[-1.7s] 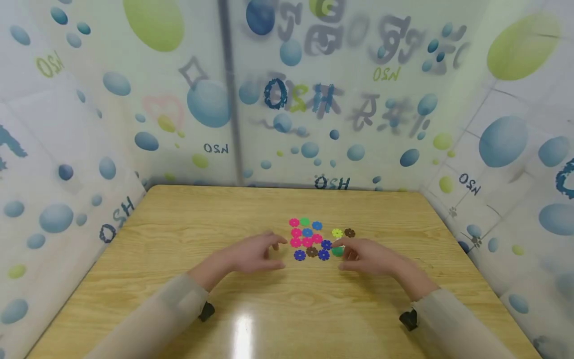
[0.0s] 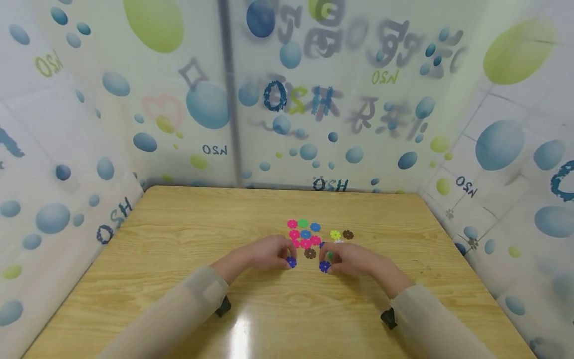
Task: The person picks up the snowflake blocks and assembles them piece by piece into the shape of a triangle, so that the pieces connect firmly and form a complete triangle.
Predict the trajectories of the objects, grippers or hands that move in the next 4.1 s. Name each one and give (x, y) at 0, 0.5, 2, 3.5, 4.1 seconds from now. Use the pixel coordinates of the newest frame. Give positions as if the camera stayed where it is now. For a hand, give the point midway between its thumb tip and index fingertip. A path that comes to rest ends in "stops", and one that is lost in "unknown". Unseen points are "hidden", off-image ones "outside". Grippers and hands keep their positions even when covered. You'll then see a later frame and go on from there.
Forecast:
dark blue snowflake block: (291, 262) (290, 262) (291, 248) (299, 247) (298, 250)
dark blue snowflake block: (325, 266) (326, 269) (324, 247) (309, 246) (308, 251)
left hand: (287, 264) (285, 265) (287, 247) (295, 247) (296, 251)
right hand: (319, 268) (320, 271) (320, 252) (308, 249) (306, 254)

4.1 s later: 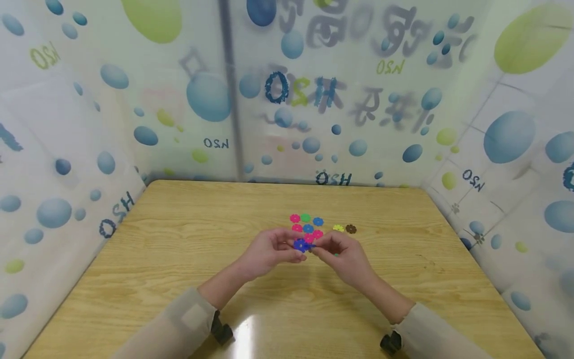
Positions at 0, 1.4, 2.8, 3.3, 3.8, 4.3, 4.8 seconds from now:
green snowflake block: hidden hidden (335, 255) (337, 255) (326, 248) (321, 250) (318, 249)
right hand: (308, 249) (320, 247) (331, 256) (332, 255) (322, 246) (317, 246) (315, 246)

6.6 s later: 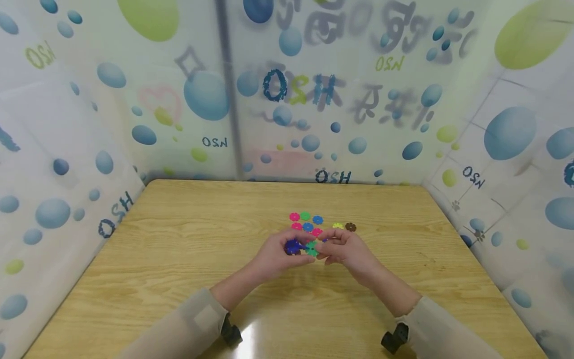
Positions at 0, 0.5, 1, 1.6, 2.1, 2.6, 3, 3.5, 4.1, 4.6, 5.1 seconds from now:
dark blue snowflake block: (292, 246) (288, 245) (288, 245) (288, 245) (287, 244) (287, 243) (289, 243) (287, 243) stops
dark blue snowflake block: (302, 247) (298, 245) (298, 244) (297, 244) (296, 244) (296, 243) (298, 243) (296, 243) stops
green snowflake block: (311, 249) (308, 246) (307, 245) (306, 245) (304, 244) (305, 244) (306, 244) (304, 244) stops
white snowflake block: (339, 237) (339, 237) (341, 237) (345, 241) (326, 240) (317, 243) (316, 243) stops
left hand: (310, 249) (306, 246) (303, 246) stops
right hand: (313, 244) (334, 237) (338, 236) (341, 242) (325, 240) (315, 245) (313, 248) (312, 247) (333, 238) (350, 228) (347, 228)

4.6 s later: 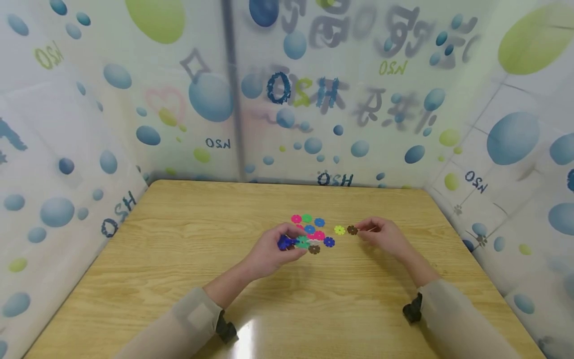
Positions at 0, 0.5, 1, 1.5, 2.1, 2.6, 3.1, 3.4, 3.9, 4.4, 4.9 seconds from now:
brown snowflake block: (352, 229) (352, 229) (352, 227) (355, 231) (343, 241) (328, 247) (327, 250) (326, 251) (325, 251) (325, 251) (323, 257)
right hand: (352, 230) (349, 230) (348, 229) (352, 230) (340, 239) (326, 245) (324, 245) (323, 247) (322, 248) (322, 247) (319, 253)

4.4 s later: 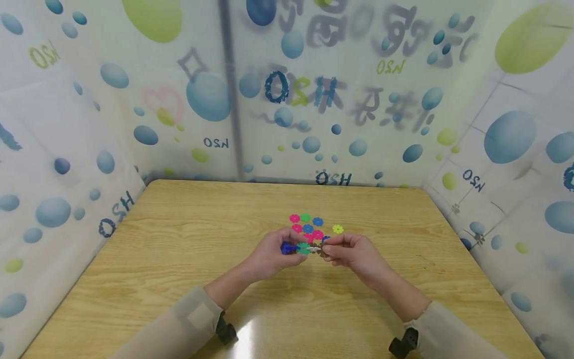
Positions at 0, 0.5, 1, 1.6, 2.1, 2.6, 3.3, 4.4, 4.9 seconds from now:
dark blue snowflake block: (286, 248) (285, 243) (288, 229) (294, 227) (296, 231) (296, 233) (300, 240) stops
dark blue snowflake block: (295, 248) (294, 245) (297, 236) (299, 236) (301, 241) (298, 244) (301, 251) stops
green snowflake block: (304, 248) (303, 248) (304, 242) (305, 246) (305, 252) (302, 255) (304, 263) stops
white snowflake block: (315, 249) (314, 252) (314, 249) (310, 255) (307, 262) (303, 265) (302, 273) stops
brown snowflake block: (323, 250) (321, 256) (320, 257) (311, 265) (307, 271) (304, 275) (302, 285) stops
left hand: (302, 251) (299, 246) (288, 228) (297, 229) (298, 233) (297, 236) (302, 245) stops
right hand: (320, 247) (317, 252) (316, 253) (308, 262) (302, 267) (321, 249) (335, 230) stops

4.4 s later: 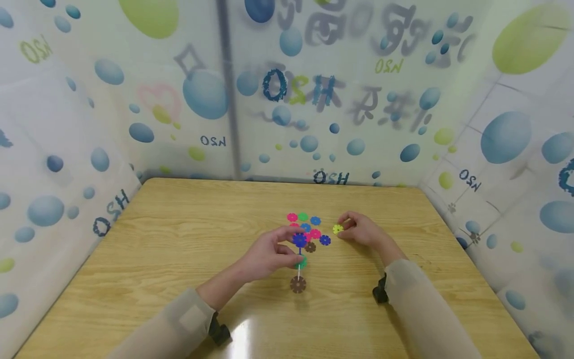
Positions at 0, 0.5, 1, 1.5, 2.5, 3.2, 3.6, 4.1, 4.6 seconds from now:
yellow snowflake block: (338, 228) (336, 233) (320, 240) (315, 242) (313, 241) (312, 244) (314, 241) stops
right hand: (333, 229) (335, 232) (318, 241) (313, 243) (312, 244) (310, 247) (312, 245) (309, 245) (310, 241)

